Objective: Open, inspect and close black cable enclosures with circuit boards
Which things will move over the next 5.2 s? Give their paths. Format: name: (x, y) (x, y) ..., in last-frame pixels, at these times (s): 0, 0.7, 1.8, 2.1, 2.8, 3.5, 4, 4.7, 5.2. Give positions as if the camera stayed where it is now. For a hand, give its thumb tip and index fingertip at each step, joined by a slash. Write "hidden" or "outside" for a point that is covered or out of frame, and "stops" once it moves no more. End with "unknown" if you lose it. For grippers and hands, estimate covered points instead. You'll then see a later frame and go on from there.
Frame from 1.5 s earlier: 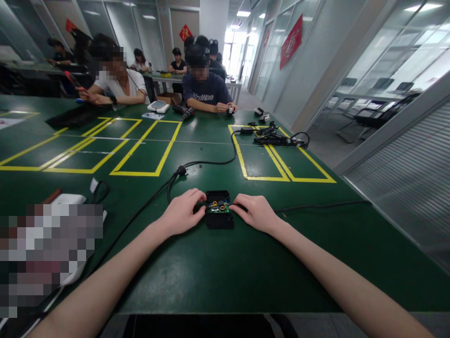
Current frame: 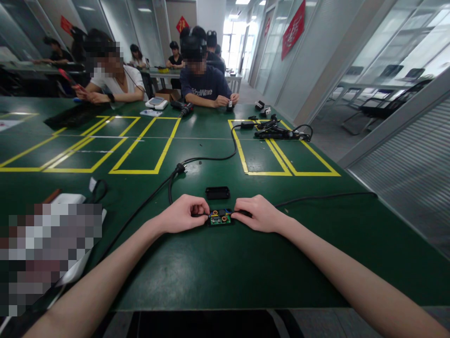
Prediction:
black enclosure top cover: (218, 192) (218, 192) (218, 192) (218, 194) (218, 200) (219, 200) (219, 201) (220, 202) (219, 213)
left hand: (207, 219)/(207, 221) (208, 214)/(205, 219) (208, 211)/(212, 201) (207, 211)/(213, 202) (209, 211)/(214, 201) (209, 211)/(216, 195) (208, 212)/(216, 200) (208, 212)/(217, 202) (212, 221)/(218, 211)
right hand: (231, 215)/(238, 218) (232, 207)/(240, 215) (230, 208)/(238, 209) (231, 206)/(229, 195) (230, 206)/(222, 194) (229, 205)/(225, 196) (228, 206)/(227, 198) (230, 208)/(228, 201) (229, 219)/(222, 209)

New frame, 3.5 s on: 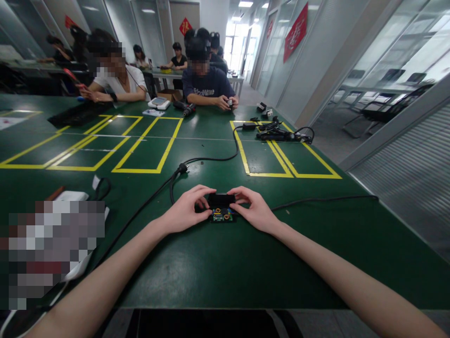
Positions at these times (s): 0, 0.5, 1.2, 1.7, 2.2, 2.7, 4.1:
black enclosure top cover: (221, 200) (222, 201) (222, 202) (222, 213) stops
left hand: (210, 211)/(218, 195) (209, 212)/(218, 200) (210, 212)/(219, 202) (214, 221)/(220, 211) (214, 216)/(217, 210) (222, 217)/(214, 211) (224, 218)/(219, 210)
right hand: (231, 206)/(226, 196) (230, 206)/(229, 198) (231, 208)/(229, 201) (230, 220)/(223, 210) stops

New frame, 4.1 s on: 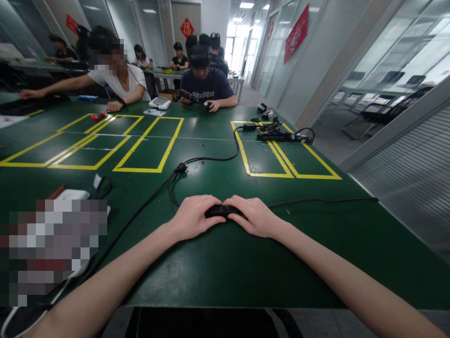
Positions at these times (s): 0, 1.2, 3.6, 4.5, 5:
green circuit board with black power cable: hidden hidden (313, 175) (306, 175) (240, 211)
black enclosure top cover: (222, 209) (225, 217) (311, 171) (298, 172) (234, 203)
black enclosure bottom shell: (222, 215) (226, 222) (308, 178) (296, 176) (235, 220)
left hand: (224, 218)/(220, 210) (214, 218)/(218, 212) (218, 214)/(223, 208) (218, 215)/(223, 208) (225, 223)/(230, 205)
right hand: (228, 217)/(223, 208) (224, 227)/(218, 211) (319, 171)/(323, 168) (295, 178)/(301, 176) (239, 217)/(233, 209)

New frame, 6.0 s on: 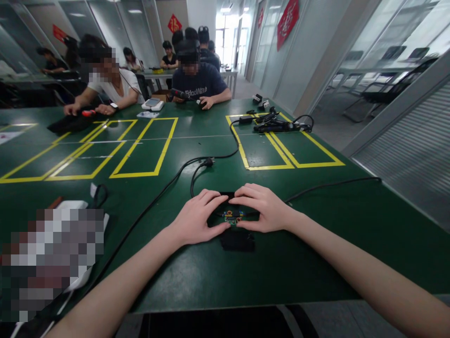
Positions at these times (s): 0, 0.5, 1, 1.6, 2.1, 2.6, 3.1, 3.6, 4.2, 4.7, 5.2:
green circuit board with black power cable: (233, 218) (230, 212) (227, 205) (228, 200) (230, 217) (229, 216) (227, 211) stops
black enclosure bottom shell: (238, 242) (238, 242) (238, 242) (238, 242) (238, 242) (238, 242) (238, 242) (231, 220) stops
left hand: (228, 224)/(231, 200) (219, 211)/(221, 205) (217, 206)/(217, 205) (212, 203)/(215, 203) (212, 219)/(212, 220) (212, 219)/(214, 218) (211, 213)/(213, 214) (213, 212)/(212, 217) (213, 211)/(212, 216) (219, 219)/(215, 217) (220, 218)/(221, 211)
right hand: (235, 226)/(230, 207) (232, 227)/(236, 214) (224, 212)/(240, 208) (244, 198)/(247, 200) (246, 211)/(247, 213) (245, 211)/(243, 212) (242, 210)/(240, 210) (242, 220)/(247, 215) (239, 214)/(243, 212) (235, 198)/(231, 200) (237, 197)/(230, 191)

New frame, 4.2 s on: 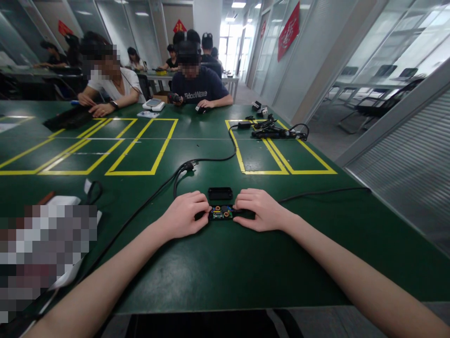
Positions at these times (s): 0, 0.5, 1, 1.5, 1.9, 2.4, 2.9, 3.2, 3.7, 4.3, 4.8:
black enclosure top cover: (220, 193) (217, 196) (218, 199) (219, 199) (220, 200) (219, 203) (218, 213) (217, 213) (218, 211) (217, 217) (210, 213)
black enclosure bottom shell: (223, 219) (221, 219) (222, 220) (222, 221) (223, 222) (222, 222) (221, 220) (220, 220) (220, 217) (220, 223) (214, 218)
left hand: (207, 213)/(206, 218) (213, 221)/(208, 219) (213, 220)/(215, 213) (214, 219)/(218, 212) (214, 220)/(218, 213) (211, 220)/(211, 205) (212, 219)/(218, 211) (215, 223)/(218, 214) (218, 218)/(218, 210) (222, 225)/(215, 220) (224, 219)/(210, 224)
right hand: (233, 217)/(237, 215) (230, 200)/(225, 202) (232, 200)/(225, 193) (232, 201)/(227, 194) (234, 204)/(226, 194) (237, 208)/(229, 202) (233, 218)/(232, 212) (234, 224)/(231, 214) (227, 218)/(222, 209) (224, 225)/(221, 213) (230, 219)/(216, 212)

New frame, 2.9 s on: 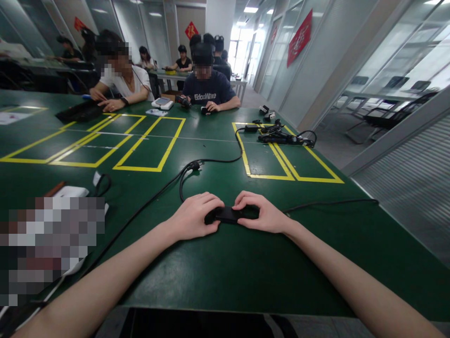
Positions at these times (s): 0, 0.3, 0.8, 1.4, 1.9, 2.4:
left hand: (216, 220)/(223, 212) (218, 224)/(221, 214) (221, 219)/(222, 211) (226, 226)/(218, 220) (228, 221)/(214, 224) (226, 221)/(214, 217)
right hand: (237, 220)/(236, 214) (237, 226)/(235, 216) (231, 220)/(225, 210) (228, 226)/(225, 214) (234, 220)/(220, 213) (229, 222)/(225, 212)

